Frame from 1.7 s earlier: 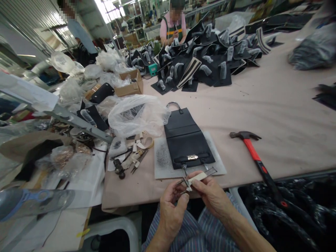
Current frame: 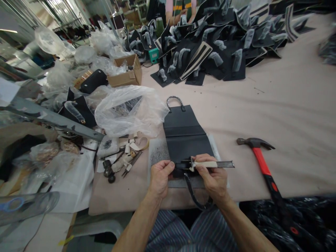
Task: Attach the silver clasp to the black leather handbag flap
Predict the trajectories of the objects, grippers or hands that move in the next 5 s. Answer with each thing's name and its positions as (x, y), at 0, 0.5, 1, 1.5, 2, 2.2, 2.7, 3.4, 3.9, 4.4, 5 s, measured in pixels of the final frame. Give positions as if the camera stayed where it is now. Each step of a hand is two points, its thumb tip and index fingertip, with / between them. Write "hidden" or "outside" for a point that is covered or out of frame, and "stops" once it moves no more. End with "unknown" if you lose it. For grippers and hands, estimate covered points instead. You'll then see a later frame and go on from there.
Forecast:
tape-wrapped metal punch tool: (211, 165) (213, 169) (213, 170) (213, 166) (212, 165) (212, 165) (212, 164) (213, 167) (213, 176) (212, 173) (210, 171)
right hand: (198, 165)/(197, 163) (198, 169)/(198, 167) (198, 170)/(199, 166) (199, 167)/(199, 164) (198, 167)/(198, 164) (197, 166)/(198, 163) (198, 165)/(198, 163) (197, 168)/(199, 165) (196, 173)/(197, 169) (196, 171)/(195, 170) (195, 170)/(193, 170)

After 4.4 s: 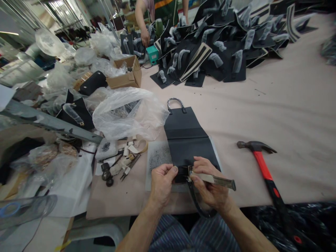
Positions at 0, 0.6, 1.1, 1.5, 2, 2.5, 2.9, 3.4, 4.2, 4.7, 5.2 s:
tape-wrapped metal punch tool: (211, 179) (209, 177) (199, 151) (181, 155) (148, 158) (158, 169) (159, 169) (155, 163) (156, 161) (157, 162) (159, 163)
black leather handbag: (188, 143) (187, 144) (189, 143) (189, 143) (189, 143) (186, 142) (187, 140) (183, 140) (182, 139) (184, 139) (185, 139)
left hand: (179, 167)/(178, 170) (179, 168)/(179, 171) (165, 166)/(164, 164) (183, 180)/(182, 158) (165, 167)/(163, 157) (168, 171)/(167, 167) (170, 172)/(168, 168) (167, 167)/(164, 162) (166, 164)/(165, 161) (167, 164)/(167, 162) (169, 165)/(168, 163)
right hand: (195, 177)/(193, 175) (193, 176)/(191, 176) (186, 154)/(186, 157) (174, 165)/(177, 164) (189, 167)/(188, 154) (194, 175)/(193, 163) (193, 174)/(194, 162) (193, 174)/(193, 163) stops

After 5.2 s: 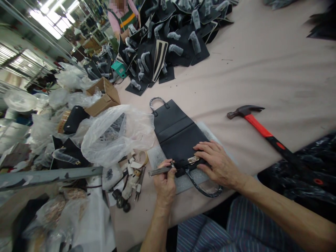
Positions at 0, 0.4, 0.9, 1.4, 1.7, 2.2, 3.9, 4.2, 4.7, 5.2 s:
tape-wrapped metal punch tool: (162, 170) (168, 168) (172, 165) (172, 162) (174, 160) (174, 161) hidden (162, 170) (157, 173) (147, 183)
red and black claw hammer: (268, 137) (268, 137) (262, 131) (261, 141) (255, 139) (223, 148) (253, 131) stops
left hand: (172, 167)/(171, 165) (176, 168)/(175, 165) (178, 169)/(177, 163) (178, 171)/(178, 166) stops
right hand: (200, 163)/(195, 157) (201, 164)/(196, 158) (253, 131)/(255, 123) (261, 139)/(260, 152) (258, 138)/(253, 151) (225, 205)/(241, 204) unknown

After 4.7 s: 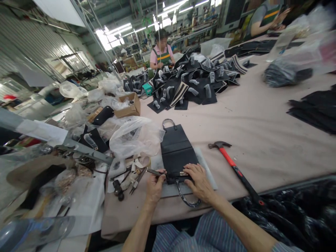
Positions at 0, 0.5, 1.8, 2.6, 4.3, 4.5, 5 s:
tape-wrapped metal punch tool: (156, 173) (144, 180) stops
left hand: (164, 173)/(164, 172) (147, 183)/(146, 188) (173, 176)/(176, 177) (168, 185)/(176, 182) (170, 186)/(178, 178) (170, 195)/(177, 184) (130, 192)/(134, 186)
right hand: (187, 180)/(183, 172) (185, 180)/(183, 172) (192, 175)/(186, 170) (198, 180)/(196, 185) (194, 181)/(187, 171) (197, 185)/(191, 173) (196, 183)/(191, 171)

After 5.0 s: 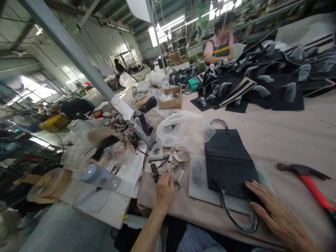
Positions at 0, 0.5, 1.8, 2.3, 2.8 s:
left hand: (169, 178)/(173, 175) (166, 161)/(166, 162) (198, 165)/(197, 165) (187, 173)/(186, 172) (174, 175)/(176, 173)

